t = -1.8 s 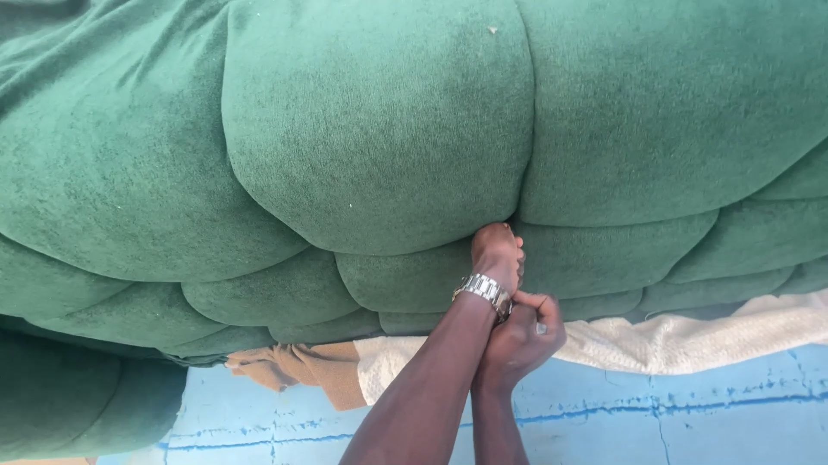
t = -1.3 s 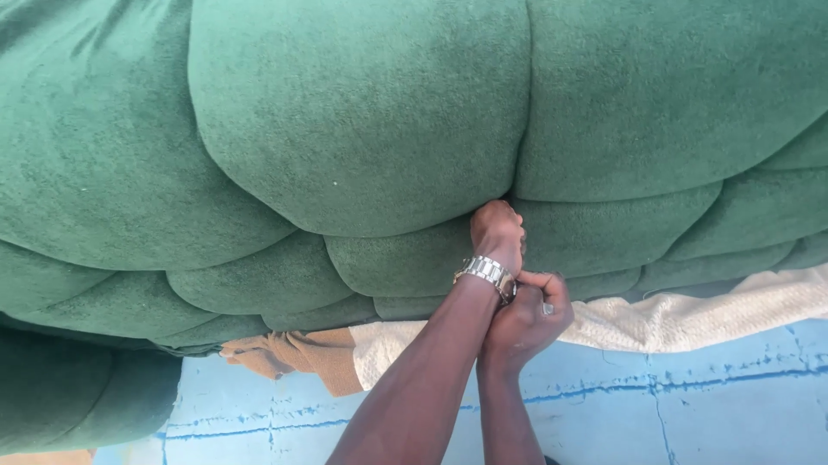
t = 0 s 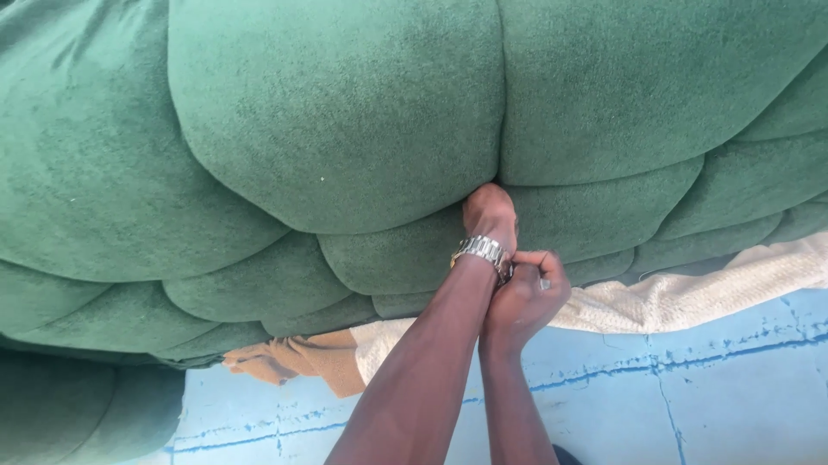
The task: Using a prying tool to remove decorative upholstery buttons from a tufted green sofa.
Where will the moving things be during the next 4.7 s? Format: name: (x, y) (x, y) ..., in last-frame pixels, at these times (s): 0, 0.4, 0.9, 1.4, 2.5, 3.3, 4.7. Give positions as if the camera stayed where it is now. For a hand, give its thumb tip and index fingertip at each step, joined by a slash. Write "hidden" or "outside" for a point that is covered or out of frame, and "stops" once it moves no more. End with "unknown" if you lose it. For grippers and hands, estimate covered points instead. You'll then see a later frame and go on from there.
left hand: (520, 230)/(504, 217) (508, 201)/(506, 203) (517, 216)/(497, 211) (521, 214)/(502, 208) (510, 215)/(492, 209) (518, 217)/(499, 215) (532, 203)/(506, 208)
right hand: (522, 272)/(506, 262) (530, 272)/(513, 265) (516, 271)/(502, 265) (522, 263)/(517, 243) (513, 278)/(510, 242) (518, 271)/(511, 235) (518, 268)/(512, 235)

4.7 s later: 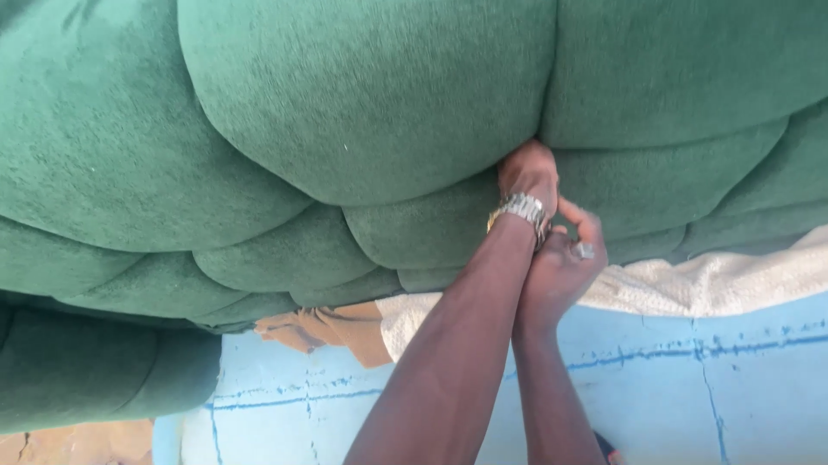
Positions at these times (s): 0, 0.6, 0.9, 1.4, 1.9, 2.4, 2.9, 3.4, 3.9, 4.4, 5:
left hand: (570, 170)/(541, 176) (563, 176)/(543, 168) (556, 180)/(539, 175) (556, 185)/(537, 177) (555, 183)/(543, 179) (543, 178)/(542, 176) (555, 178)/(540, 176) (548, 173)/(539, 179) (544, 182)/(539, 176) (548, 183)/(536, 177) (551, 179)/(545, 179)

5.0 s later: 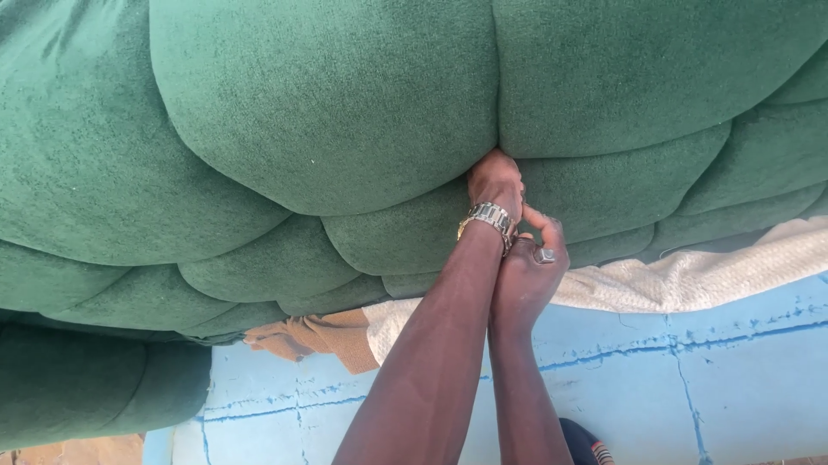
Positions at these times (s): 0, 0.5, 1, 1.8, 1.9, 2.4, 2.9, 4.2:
left hand: (520, 181)/(516, 181) (507, 168)/(524, 185) (523, 178)/(541, 194) (509, 166)/(512, 176) (511, 169)/(514, 179) (514, 168)/(522, 179) (505, 173)/(521, 185) (539, 189)/(525, 186)

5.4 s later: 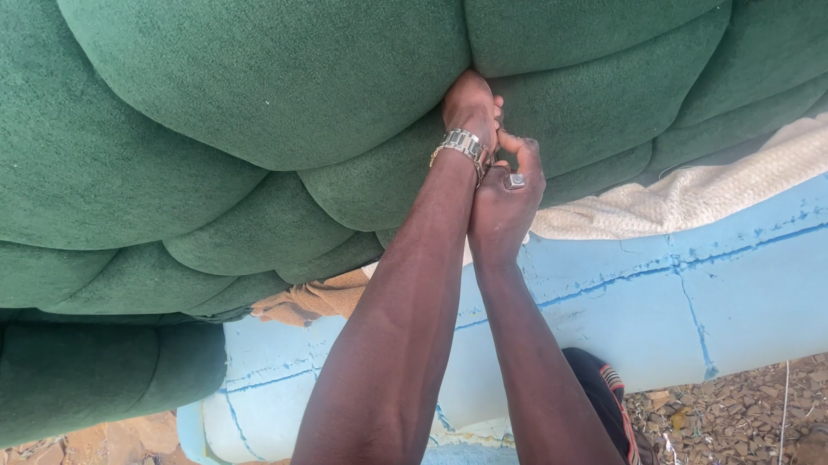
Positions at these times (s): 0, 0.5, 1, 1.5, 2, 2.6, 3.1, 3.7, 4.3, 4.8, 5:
left hand: (476, 89)/(499, 103) (471, 92)/(498, 100) (471, 94)/(498, 100) (478, 96)/(506, 101) (477, 101)/(507, 105) (480, 105)/(506, 107) (478, 105)/(506, 107) (485, 103)/(502, 109) (492, 103)/(495, 111) (486, 105)/(499, 112) (483, 106)/(498, 110)

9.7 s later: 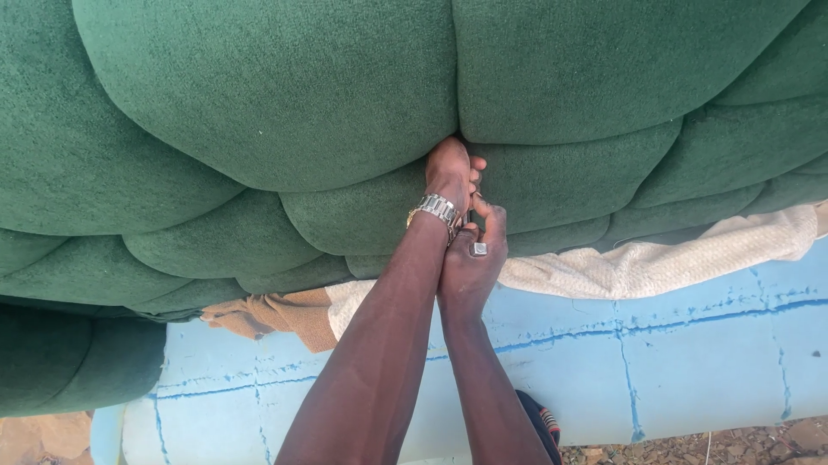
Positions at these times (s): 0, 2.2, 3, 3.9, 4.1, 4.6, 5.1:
dark metal prying tool: (475, 194) (464, 177) (464, 183) stops
left hand: (462, 155)/(485, 162) (217, 11)/(227, 37) outside/(216, 12) outside/(209, 4) outside/(217, 10) outside/(214, 8) outside/(210, 5)
right hand: (476, 228)/(473, 197) (479, 208)/(463, 192) (473, 214)/(466, 193) (483, 223)/(464, 198) stops

